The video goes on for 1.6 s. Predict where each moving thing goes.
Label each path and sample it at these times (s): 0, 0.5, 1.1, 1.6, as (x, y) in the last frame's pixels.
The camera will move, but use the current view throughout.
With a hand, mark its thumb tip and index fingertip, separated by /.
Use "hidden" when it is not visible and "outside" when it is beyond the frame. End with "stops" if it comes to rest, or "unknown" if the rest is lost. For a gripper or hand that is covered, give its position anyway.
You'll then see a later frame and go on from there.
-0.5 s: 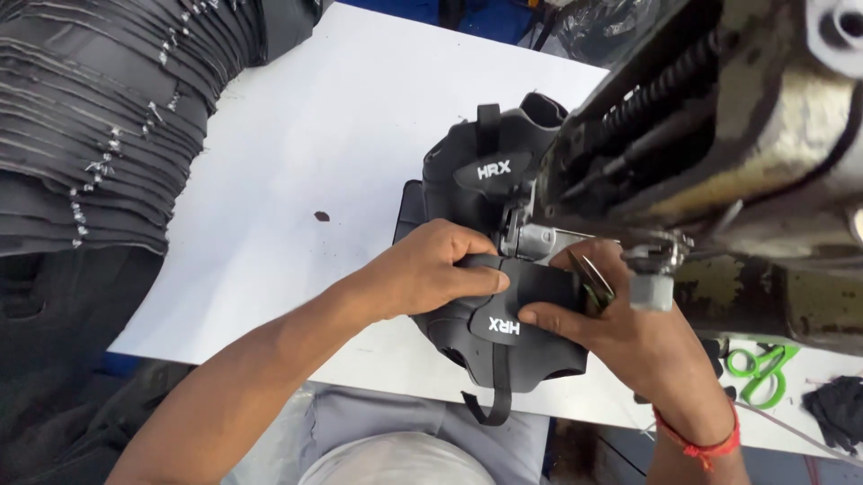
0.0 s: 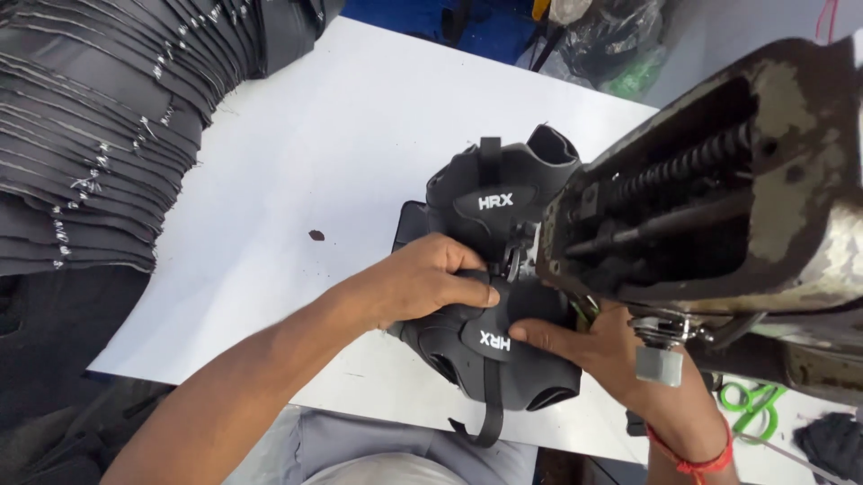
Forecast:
black HRX fingerless glove: (495, 342) (495, 328) (503, 316) (511, 317)
black HRX fingerless glove: (494, 198) (512, 192) (523, 182) (502, 185)
left hand: (493, 296)/(485, 306) (495, 283)/(488, 290) (496, 278)/(499, 271) (515, 339)/(484, 261)
right hand: (520, 332)/(544, 282) (522, 315)/(530, 278) (525, 309)/(538, 270) (536, 316)/(545, 279)

